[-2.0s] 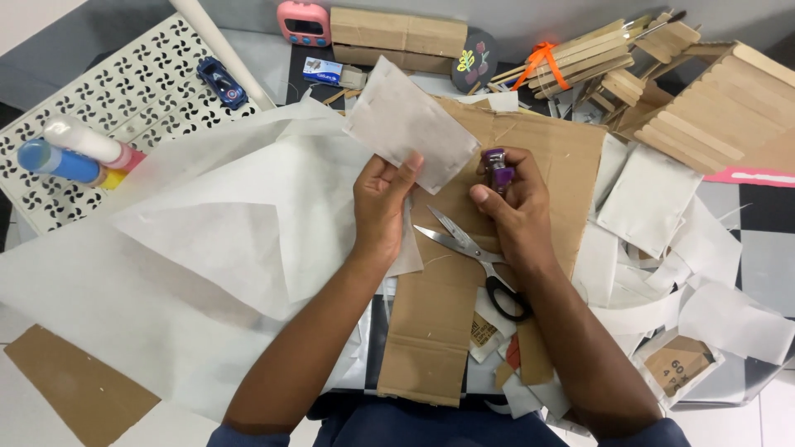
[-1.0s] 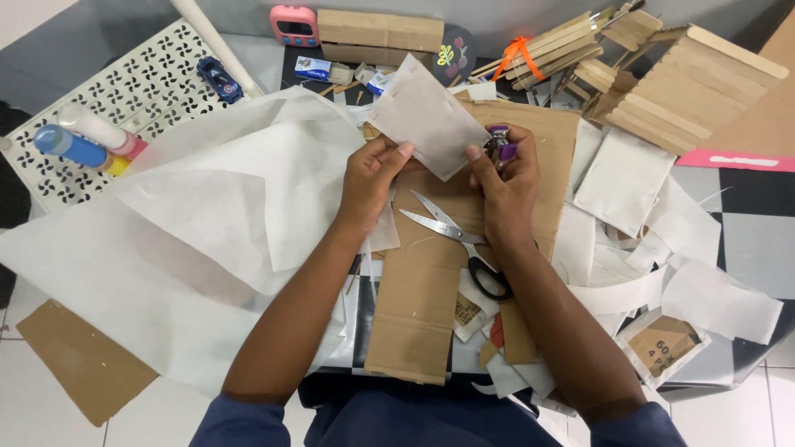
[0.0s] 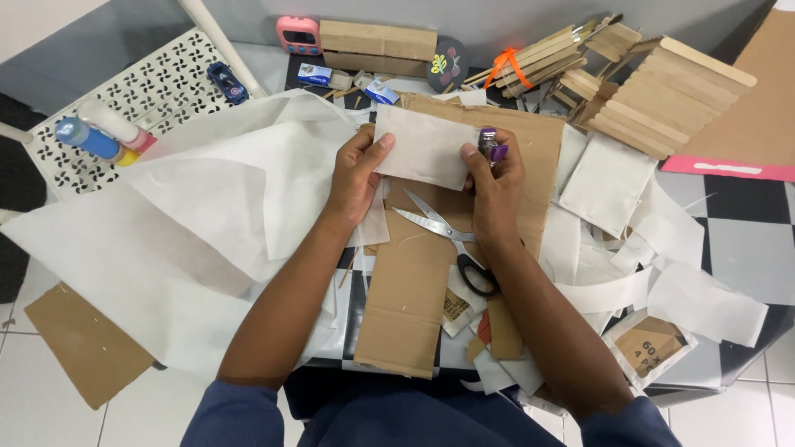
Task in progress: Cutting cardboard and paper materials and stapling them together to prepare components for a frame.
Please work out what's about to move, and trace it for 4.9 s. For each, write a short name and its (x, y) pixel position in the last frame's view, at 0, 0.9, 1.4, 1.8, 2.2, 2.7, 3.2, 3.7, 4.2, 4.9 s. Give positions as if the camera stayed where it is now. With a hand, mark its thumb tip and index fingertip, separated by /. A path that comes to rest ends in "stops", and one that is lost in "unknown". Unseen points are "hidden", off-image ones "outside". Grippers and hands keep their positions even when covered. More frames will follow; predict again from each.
paper-covered cardboard rectangle: (425, 147) (423, 153) (422, 145) (425, 130) (391, 114) (458, 177) (412, 122) (356, 219) (357, 221) (346, 217)
purple stapler: (492, 148) (488, 148) (491, 144) (496, 129) (462, 155) (460, 149) (460, 149) (463, 149) (475, 169) (515, 185)
left hand: (387, 139)/(390, 140) (398, 142)/(399, 134) (403, 145)/(400, 135) (408, 154)/(397, 144) (389, 140)/(377, 116) (439, 193)/(449, 174) (395, 157)/(389, 131) (354, 240)/(336, 212) (357, 245)/(336, 216) (346, 243)/(326, 216)
right hand: (469, 146)/(478, 136) (469, 149)/(478, 136) (467, 140)/(479, 133) (485, 145)/(500, 117) (464, 175)/(463, 136) (480, 176)/(481, 134) (466, 234)/(473, 187) (469, 214)/(477, 178) (503, 199)/(490, 174) (505, 259)/(518, 224)

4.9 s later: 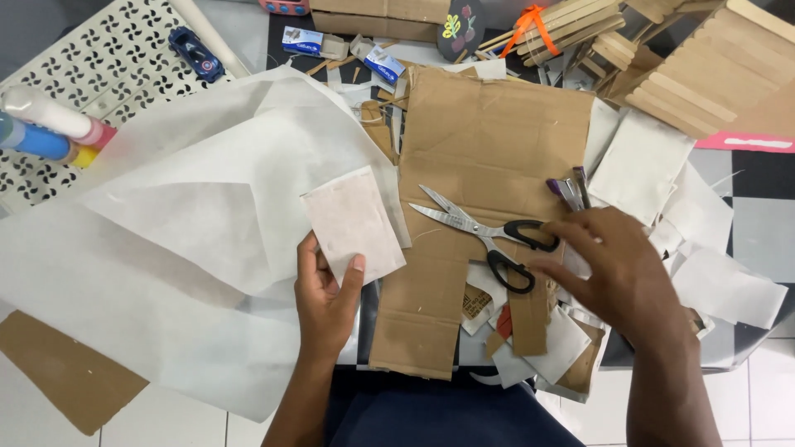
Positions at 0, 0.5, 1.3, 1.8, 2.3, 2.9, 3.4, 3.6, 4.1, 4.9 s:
paper-covered cardboard rectangle: (354, 228) (352, 197) (362, 178) (366, 167) (364, 172) (369, 173) (374, 174) (390, 178) (398, 185) (403, 191)
black-handled scissors: (481, 230) (481, 230) (490, 222) (473, 242) (462, 242) (458, 234) (457, 229) (464, 223) (467, 221) (469, 219)
left hand: (358, 260)/(330, 226) (364, 224)/(360, 195) (400, 200)/(383, 176) (414, 190)/(383, 162) (413, 190)/(384, 163) (417, 197)/(395, 174) (420, 197)/(402, 174) (434, 208)/(418, 187) (440, 218)/(425, 197) (443, 216)/(442, 217)
right hand: (533, 268)/(549, 230) (501, 276)/(504, 234) (511, 266)/(496, 215) (467, 323)/(463, 235) (448, 322)/(452, 229) (446, 305)/(451, 217) (440, 296)/(450, 219) (442, 296)/(455, 216) (442, 285)/(459, 215) (438, 272)/(446, 216)

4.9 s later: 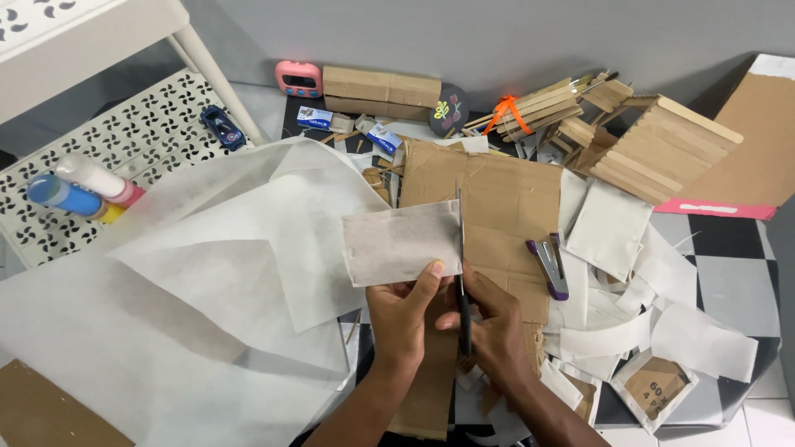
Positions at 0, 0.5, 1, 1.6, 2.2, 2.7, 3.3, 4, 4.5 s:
paper-covered cardboard rectangle: (402, 243) (403, 247) (406, 248) (427, 251) (432, 240) (388, 219) (382, 222) stops
black-handled scissors: (461, 269) (461, 272) (465, 272) (489, 251) (503, 252) (464, 285) (450, 282) stops
left hand: (438, 266)/(437, 267) (438, 269)/(437, 270) (441, 270)/(442, 273) (455, 278)/(446, 256) (451, 275)/(438, 245) (408, 252)/(386, 222) (406, 250)/(380, 221) (403, 250)/(376, 219) (400, 251)/(377, 220)
right hand: (434, 317)/(440, 267) (441, 319)/(439, 282) (439, 313)/(440, 270) (469, 304)/(455, 259) (461, 285)/(471, 258) (448, 343)/(448, 269) (429, 339)/(444, 269) (427, 339)/(449, 266) (426, 338)/(451, 267)

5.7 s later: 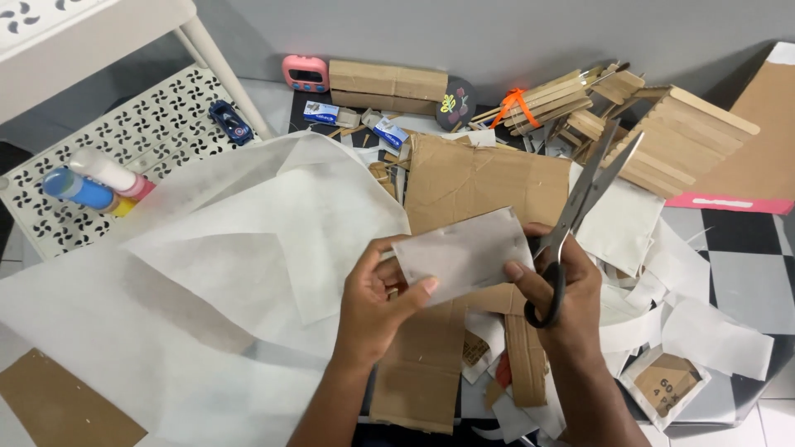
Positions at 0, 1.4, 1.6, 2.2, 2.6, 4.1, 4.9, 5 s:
paper-covered cardboard rectangle: (463, 257) (373, 232) (375, 233) (381, 235) (393, 238) (428, 250) (369, 254) (379, 262)
black-handled scissors: (563, 231) (456, 279) (452, 272) (451, 262) (457, 258) (545, 240) (472, 273) (460, 278)
left hand: (436, 287)/(415, 241) (412, 245)/(386, 209) (416, 245)/(405, 224) (421, 247)/(414, 243) (434, 252)/(422, 238) (454, 292)/(448, 268) (373, 297)/(341, 250) (376, 300)/(348, 256)
right hand: (508, 267)/(529, 231) (440, 337)/(449, 261) (437, 335)/(448, 263) (433, 321)/(453, 257) (434, 310)/(457, 263) (497, 273)/(518, 226) (488, 294)/(488, 266) (481, 298)/(480, 271)

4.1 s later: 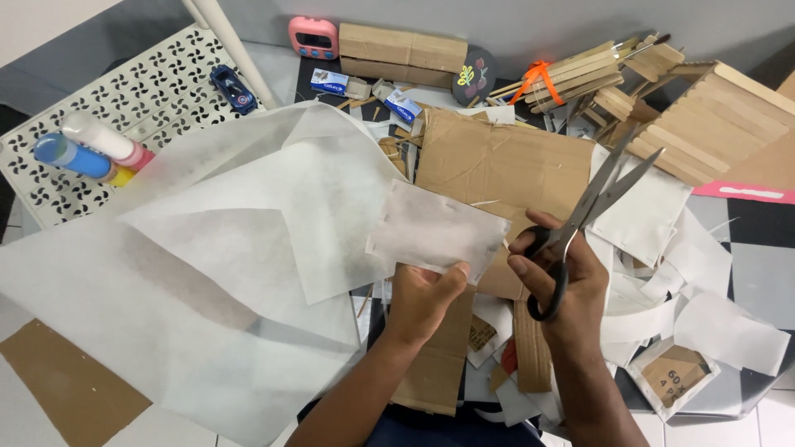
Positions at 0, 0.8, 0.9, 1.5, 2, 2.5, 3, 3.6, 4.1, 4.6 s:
paper-covered cardboard rectangle: (437, 232) (376, 235) (386, 243) (421, 277) (467, 286) (497, 259) (584, 336) (587, 238) (658, 217) (548, 241)
black-handled scissors: (570, 230) (487, 255) (474, 257) (472, 254) (488, 292) stops
large white paper sheet: (209, 263) (209, 263) (209, 263) (209, 263) (209, 263) (209, 266) (251, 278) (338, 287) (381, 304) (274, 282)
left hand: (463, 277)/(457, 252) (379, 280)/(347, 230) (383, 283)/(354, 235) (399, 309)/(391, 258) (400, 306)/(418, 280) (357, 259)/(359, 247) (424, 283)/(426, 260) (259, 411)/(248, 382) (267, 320)/(259, 285) unknown
right hand: (509, 260)/(535, 212) (498, 281)/(500, 252) (490, 284)/(491, 256) (486, 301)/(492, 266) (488, 299)/(506, 247) (529, 281)/(533, 254) (594, 328)/(575, 323) (621, 241)/(625, 226) (689, 227)/(704, 210) (574, 246)/(583, 234)

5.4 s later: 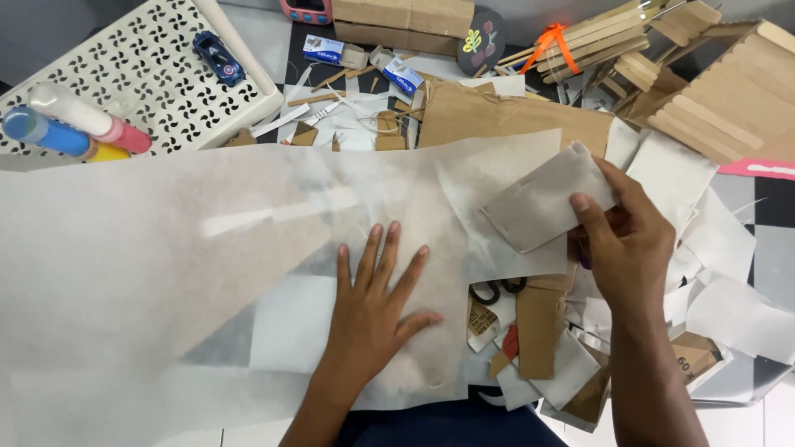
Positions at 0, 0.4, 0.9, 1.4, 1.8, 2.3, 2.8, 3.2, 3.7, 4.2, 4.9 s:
paper-covered cardboard rectangle: (549, 199) (579, 199) (569, 185) (520, 207) (504, 198) (506, 181) (503, 174) (500, 175) (532, 167) (467, 300) (466, 283)
large white paper sheet: (248, 279) (251, 276) (253, 279) (241, 286) (245, 276) (245, 276) (245, 276) (245, 276) (248, 275) (255, 252) (247, 263)
left hand: (442, 315)/(426, 247) (433, 313)/(420, 246) (432, 309)/(421, 243) (440, 298)/(439, 236) (472, 253)/(481, 202) (481, 224)/(481, 175) (481, 207)/(476, 166) (476, 204)/(474, 161) (469, 197)/(466, 153) (471, 148)/(465, 104) (440, 352)/(410, 291)
right hand: (582, 197)/(596, 162) (615, 180)/(648, 133) (597, 197)/(613, 157) (543, 200)/(545, 180) (530, 211)/(532, 170) (534, 190)/(537, 154) (533, 178)/(536, 146) (523, 179)/(519, 123) (542, 160)/(565, 122) (474, 287)/(496, 244) (470, 287)/(482, 252)

